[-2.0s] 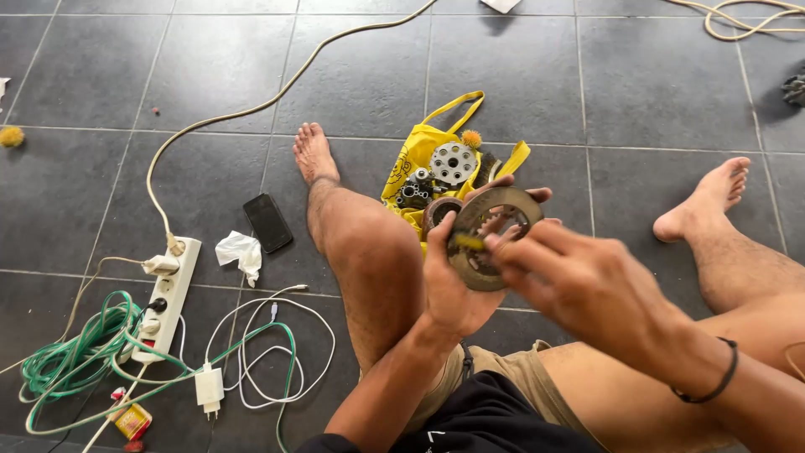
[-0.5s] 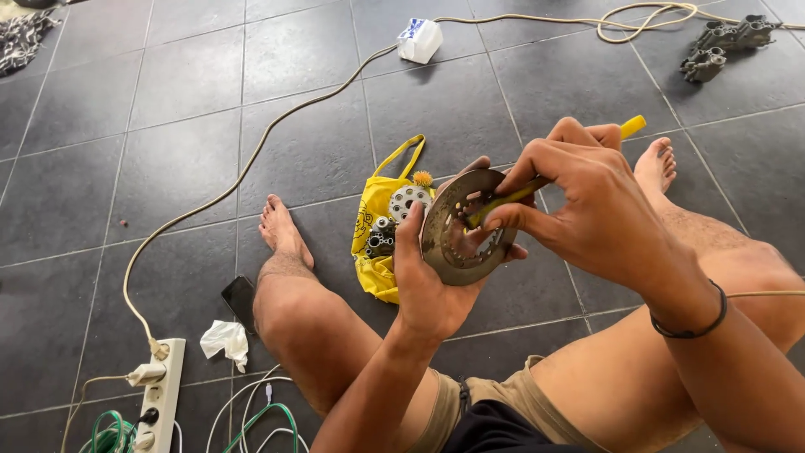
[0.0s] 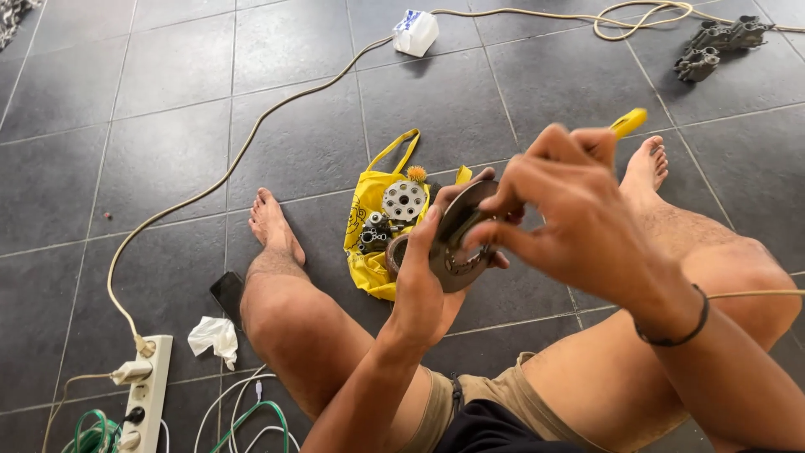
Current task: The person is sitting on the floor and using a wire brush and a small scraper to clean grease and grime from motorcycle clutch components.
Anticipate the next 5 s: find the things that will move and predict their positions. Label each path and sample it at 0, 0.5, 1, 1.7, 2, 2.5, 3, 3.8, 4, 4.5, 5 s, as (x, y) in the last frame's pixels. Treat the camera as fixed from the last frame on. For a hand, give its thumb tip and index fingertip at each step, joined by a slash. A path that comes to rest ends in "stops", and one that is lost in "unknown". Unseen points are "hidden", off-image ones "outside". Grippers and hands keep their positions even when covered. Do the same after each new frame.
toothed steel clutch plate ring: (465, 235) (472, 237) (474, 238) (452, 250) (450, 251) (467, 244) (480, 246) (467, 246) (474, 243) (461, 254) (462, 251)
small yellow-handled brush: (553, 177) (552, 180) (586, 144) (527, 178) (527, 182) (564, 159) (588, 153) (536, 195) (577, 153) (532, 181) (556, 168)
left hand: (434, 206)/(486, 182) (445, 211)/(490, 191) (445, 215)/(482, 196) (425, 212)/(462, 196) (419, 216)/(457, 196) (438, 215)/(484, 196) (451, 218)/(497, 205) (447, 215)/(491, 202) (449, 214)/(495, 192) (437, 220)/(475, 208) (433, 219)/(474, 201)
right hand: (461, 245)/(500, 212) (462, 252)/(509, 225) (487, 207)/(534, 181) (449, 253)/(495, 217) (453, 242)/(473, 209) (470, 223)/(518, 203) (491, 214)/(541, 196) (453, 260)/(503, 246) (481, 217)/(528, 195) (455, 255)/(494, 224) (464, 243)/(510, 210)

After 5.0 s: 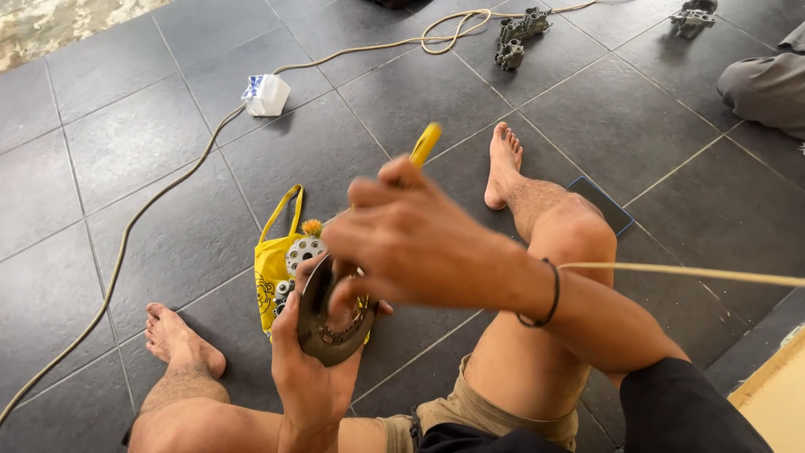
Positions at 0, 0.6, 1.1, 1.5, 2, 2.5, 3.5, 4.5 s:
small yellow-handled brush: (381, 208) (372, 222) (382, 198) (379, 210) (379, 209) (377, 226) (386, 207) (370, 218)
left hand: (293, 294)/(329, 259) (293, 298)/(318, 268) (298, 299)/(324, 266) (295, 292)/(334, 261) (298, 295)/(340, 262) (312, 283)/(344, 274) (312, 281)/(357, 257) (309, 271)/(343, 269)
right hand: (326, 307)/(356, 260) (319, 330)/(340, 277) (329, 291)/(355, 253) (321, 295)/(356, 259) (327, 300)/(356, 258) (330, 318)/(355, 283) (341, 297)/(370, 262) (324, 314)/(358, 282)

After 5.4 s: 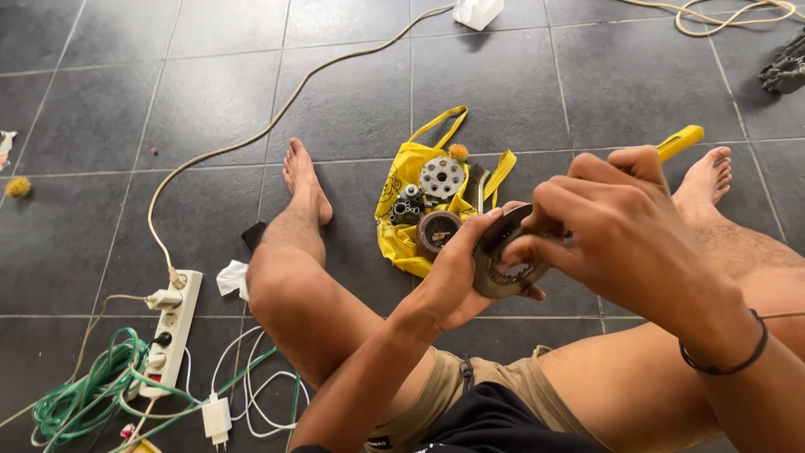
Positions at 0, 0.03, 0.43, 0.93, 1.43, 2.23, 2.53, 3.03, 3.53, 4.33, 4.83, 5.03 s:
toothed steel clutch plate ring: (511, 253) (508, 253) (504, 316) (504, 295) (538, 211) (514, 191) (458, 219) (443, 233) (438, 228) stops
small yellow-handled brush: (594, 184) (587, 187) (560, 271) (544, 269) (575, 240) (600, 199) (506, 228) (484, 238) (500, 230) (476, 241) stops
left hand: (502, 207)/(537, 225) (499, 208)/(535, 227) (485, 271)/(537, 281) (483, 242)/(531, 267) (331, 248)/(311, 266) (519, 326)/(470, 285) (511, 338)/(478, 308) (459, 256)/(421, 226) (458, 248)/(414, 206) (468, 241)/(422, 206) (466, 246)/(422, 201) (464, 249)/(424, 200)
right hand: (503, 257)/(542, 243) (502, 257)/(544, 241) (501, 325)/(516, 283) (533, 282)/(532, 277) (559, 217)/(562, 231) (548, 193)/(556, 200) (477, 213)/(483, 225) (456, 233)/(465, 244) (491, 233)/(482, 233) (474, 243)/(469, 229) (463, 238)/(462, 230) (468, 232)/(472, 229)

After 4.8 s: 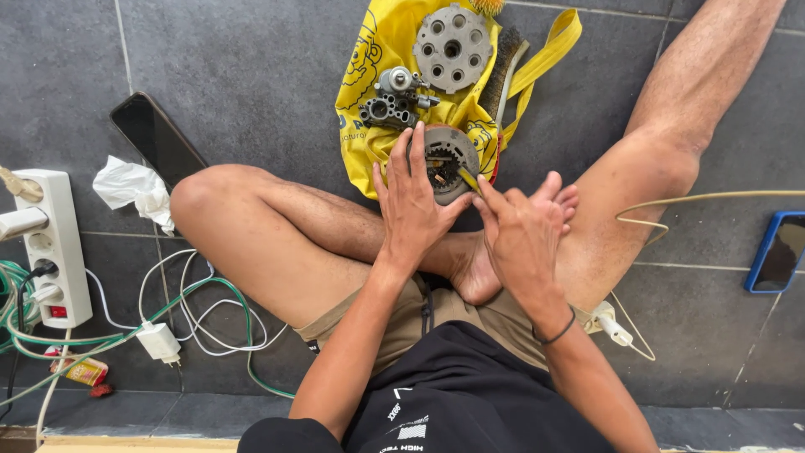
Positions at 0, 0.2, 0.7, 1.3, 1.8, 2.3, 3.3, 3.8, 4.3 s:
small yellow-handled brush: (484, 195) (488, 181) (492, 175) (484, 184) (484, 187) (485, 198) (484, 193) (490, 199) (482, 191)
right hand: (476, 198)/(475, 177) (481, 175)/(487, 165) (480, 166)/(484, 161) (476, 180)/(483, 179) (479, 190)/(485, 187) (481, 197)/(487, 192) (479, 190)/(485, 188) (474, 190)/(480, 186) (471, 184)/(480, 175)

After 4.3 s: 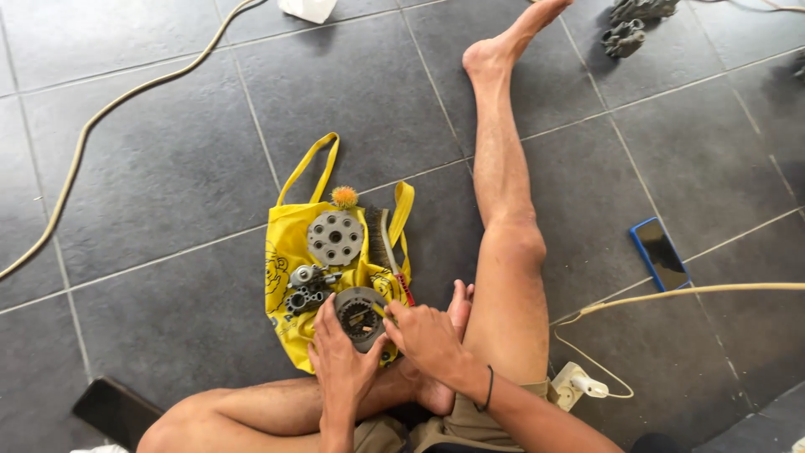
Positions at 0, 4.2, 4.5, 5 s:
toothed steel clutch plate ring: (360, 317) (352, 339) (352, 339) (359, 320)
small yellow-handled brush: (398, 323) (395, 301) (390, 308) (403, 322)
right hand: (385, 322)/(391, 312) (377, 306)/(385, 298) (377, 310)/(385, 304) (400, 325)/(405, 321)

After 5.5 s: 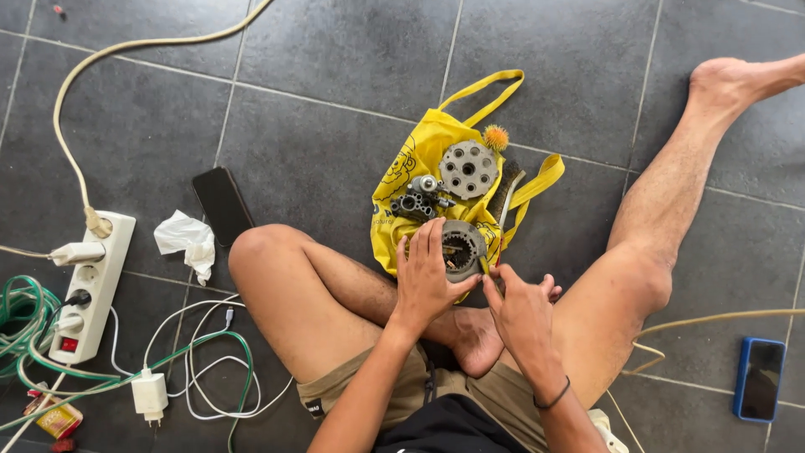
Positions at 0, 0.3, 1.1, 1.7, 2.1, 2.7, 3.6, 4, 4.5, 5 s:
small yellow-handled brush: (492, 281) (490, 260) (491, 256) (493, 264) (489, 255) (493, 263) (492, 242) (503, 256) (501, 252) (550, 231)
right hand: (484, 280)/(488, 278) (483, 254)/(485, 253) (483, 247)/(484, 248) (486, 254)/(487, 254) (481, 246)/(481, 247) (487, 255)/(489, 254) (476, 231)/(479, 233) (486, 248)/(490, 250) (488, 247)/(492, 247) (510, 225)/(510, 223)

